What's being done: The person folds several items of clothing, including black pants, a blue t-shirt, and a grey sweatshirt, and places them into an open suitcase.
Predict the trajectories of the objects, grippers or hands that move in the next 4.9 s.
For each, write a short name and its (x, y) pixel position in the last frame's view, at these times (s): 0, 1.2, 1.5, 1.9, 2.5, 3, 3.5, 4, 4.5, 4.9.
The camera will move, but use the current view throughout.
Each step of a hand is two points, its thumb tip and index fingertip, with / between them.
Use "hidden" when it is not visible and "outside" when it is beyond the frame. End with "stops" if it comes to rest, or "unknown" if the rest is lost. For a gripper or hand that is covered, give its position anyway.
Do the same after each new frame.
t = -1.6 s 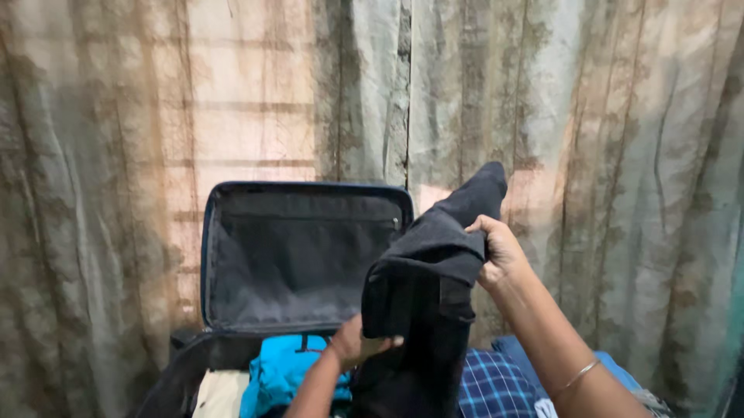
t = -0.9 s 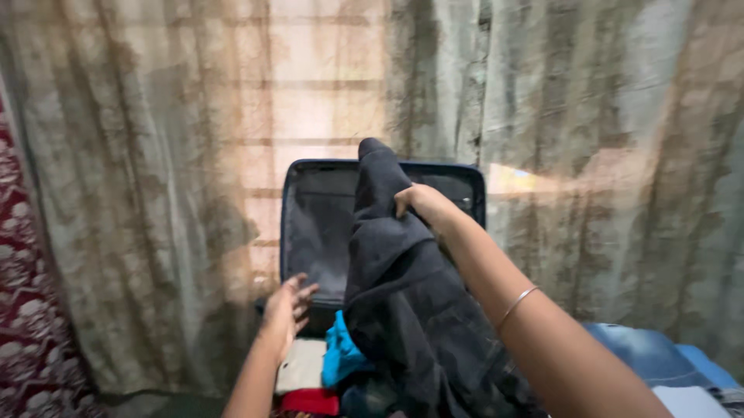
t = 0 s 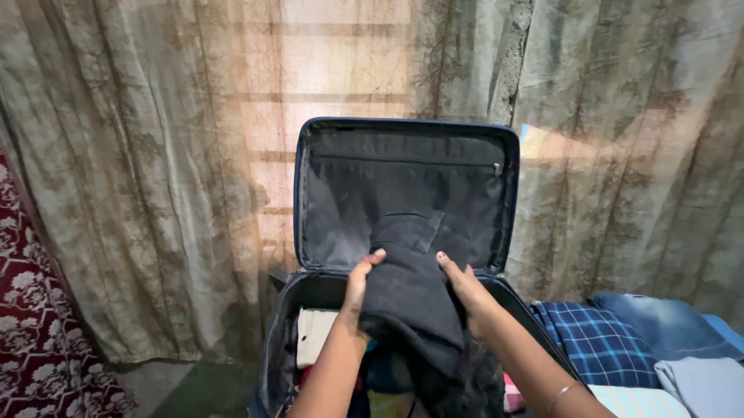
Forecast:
black jeans: (414, 293) (509, 297) (546, 268) (521, 256) (499, 253) (536, 264) (546, 298) (595, 316) (623, 325) (710, 306)
left hand: (373, 250)/(401, 255) (465, 251)/(444, 260) (483, 237)/(541, 248) (454, 224)/(502, 223) (542, 236)/(514, 218) (462, 230)/(499, 247) (472, 243)/(503, 253) (522, 262)/(576, 278) (559, 290)/(577, 315) (644, 248)/(661, 273)
right hand: (442, 252)/(451, 262) (538, 246)/(530, 255) (571, 214)/(564, 219) (562, 232)/(541, 244) (568, 232)/(538, 244) (586, 249)/(571, 249) (611, 214)/(571, 221) (621, 204)/(605, 221) (697, 263)/(640, 279) (733, 229)/(701, 242)

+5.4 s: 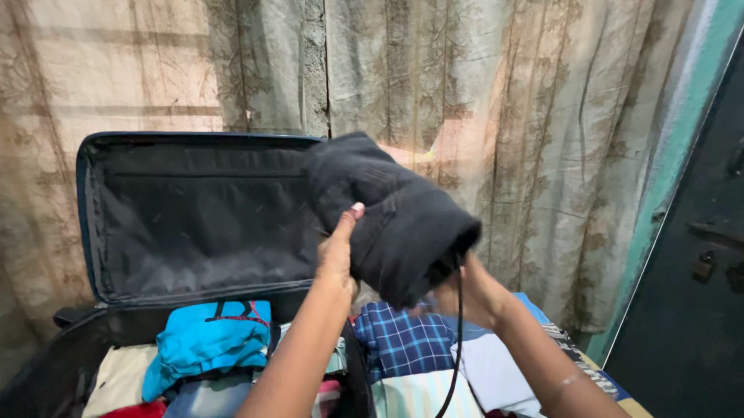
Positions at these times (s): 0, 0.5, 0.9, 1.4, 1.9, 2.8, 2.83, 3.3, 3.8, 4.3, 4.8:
black jeans: (393, 218) (405, 265) (487, 273) (576, 289) (555, 288) (505, 285) (506, 285) (498, 292) stops
left hand: (361, 210)/(369, 214) (376, 250)/(396, 262) (471, 257)/(444, 244) (568, 274)/(530, 266) (533, 282)/(480, 278) (483, 267)/(470, 255) (484, 268)/(470, 257) (473, 275)/(458, 268) (470, 277)/(457, 273) (477, 285)/(464, 271) (479, 309)/(466, 284)
right hand: (463, 237)/(409, 260) (469, 287)/(468, 294) (553, 222)/(500, 233) (576, 259)/(565, 249) (553, 259)/(540, 251) (471, 271)/(464, 261) (471, 271)/(466, 263) (468, 266)/(468, 273) (479, 283)/(487, 265) (483, 277)/(487, 261) (480, 292)/(479, 272)

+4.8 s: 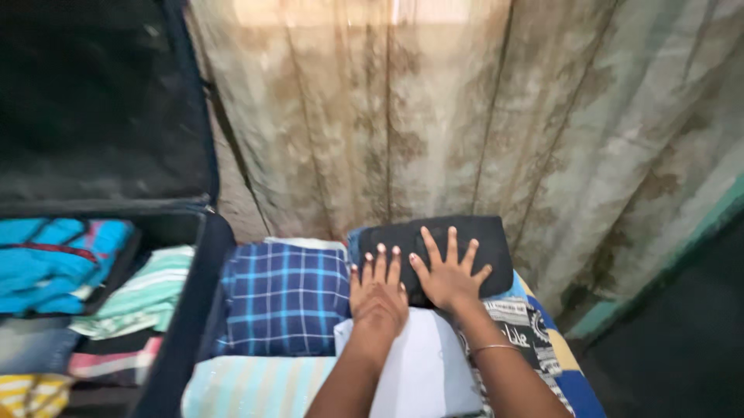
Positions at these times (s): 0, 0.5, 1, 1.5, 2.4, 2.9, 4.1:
blue t-shirt with striped layer: (58, 262) (58, 262) (58, 262) (101, 258) (118, 270) (145, 242) (95, 231)
left hand: (402, 284)/(396, 245) (317, 232)/(320, 230) (39, 255)/(45, 250) outside outside outside outside
right hand: (412, 259)/(425, 229) (397, 220)/(390, 218) (115, 257)/(105, 266) (58, 286)/(81, 261) outside (13, 251)/(54, 232) outside

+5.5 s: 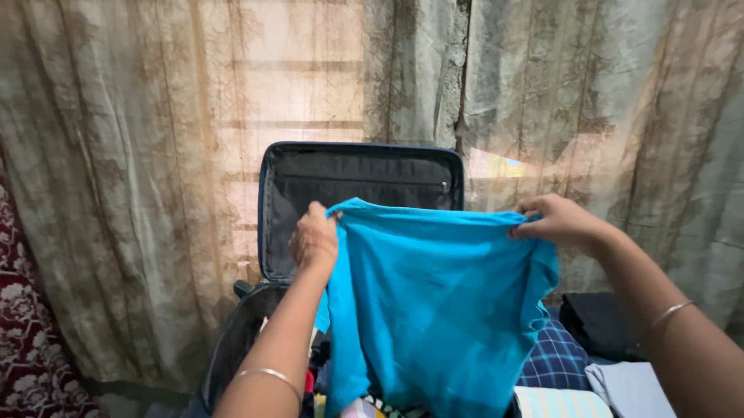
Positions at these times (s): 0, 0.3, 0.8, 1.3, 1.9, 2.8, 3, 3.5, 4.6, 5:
blue t-shirt with striped layer: (436, 302) (430, 301) (434, 325) (430, 318) (433, 297) (424, 280) (462, 278) (451, 288) (444, 292) (438, 297)
left hand: (336, 212)/(324, 215) (355, 235)/(352, 248) (428, 218)/(444, 240) (406, 241)/(408, 250) (425, 185)/(424, 185) (373, 203)/(371, 196) (387, 183)/(380, 183) (392, 265)/(379, 251) (358, 226)/(355, 226) (369, 235)/(347, 215)
right hand: (512, 239)/(515, 224) (494, 221)/(493, 218) (444, 256)/(437, 225) (466, 250)/(459, 239) (424, 259)/(427, 223) (505, 240)/(499, 235) (498, 253)/(480, 251) (486, 213)/(459, 212) (518, 215)/(517, 225) (515, 213)/(510, 223)

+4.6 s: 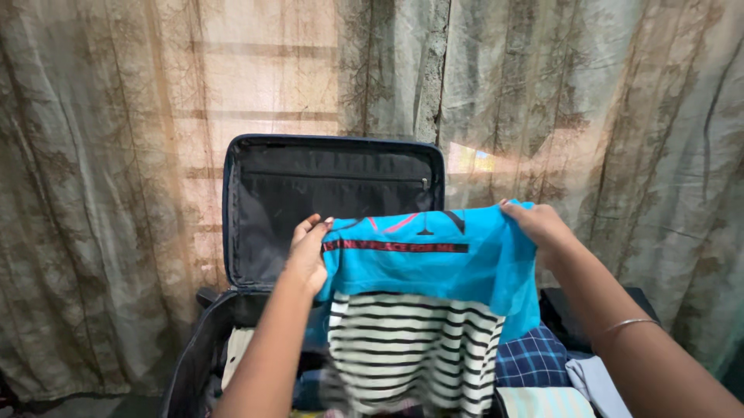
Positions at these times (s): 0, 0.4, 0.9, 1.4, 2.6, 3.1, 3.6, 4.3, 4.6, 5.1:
blue t-shirt with striped layer: (424, 290) (418, 296) (417, 280) (407, 274) (419, 312) (435, 271) (418, 263) (424, 275) (429, 282) (426, 261)
left hand: (332, 222)/(329, 222) (345, 232)/(320, 210) (338, 216)/(334, 198) (316, 218)/(309, 201) (409, 209)/(398, 217) (416, 230)/(383, 193) (421, 209)/(405, 186) (402, 190)/(391, 182) (368, 195)/(400, 209) (401, 217)/(406, 218)
right hand: (500, 209)/(498, 218) (497, 207)/(492, 217) (502, 218)/(500, 222) (503, 224)/(513, 214) (419, 220)/(428, 209) (451, 209)/(441, 180) (478, 198)/(470, 196) (470, 197)/(444, 217) (461, 197)/(438, 214) (452, 231)/(440, 222)

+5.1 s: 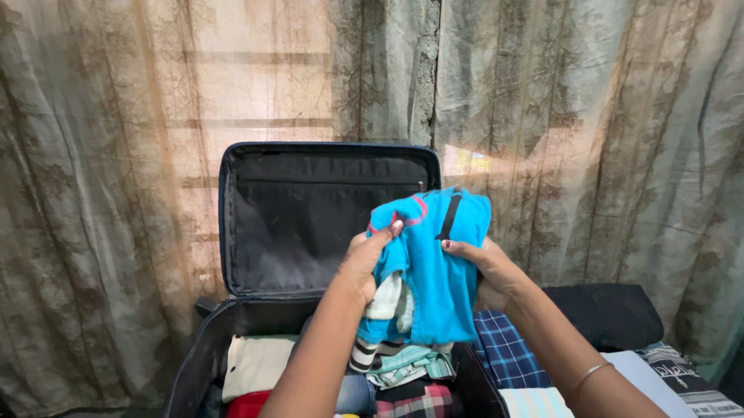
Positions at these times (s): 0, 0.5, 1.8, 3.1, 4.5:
blue t-shirt with striped layer: (424, 269) (418, 275) (423, 272) (344, 269) (522, 318)
left hand: (399, 226)/(403, 227) (397, 263)/(396, 243) (384, 244)/(371, 227) (307, 249)/(336, 246) (494, 316)/(469, 303)
right hand: (449, 240)/(438, 230) (439, 267)/(456, 203) (455, 257)/(449, 255) (391, 245)/(377, 250) (560, 312)/(559, 298)

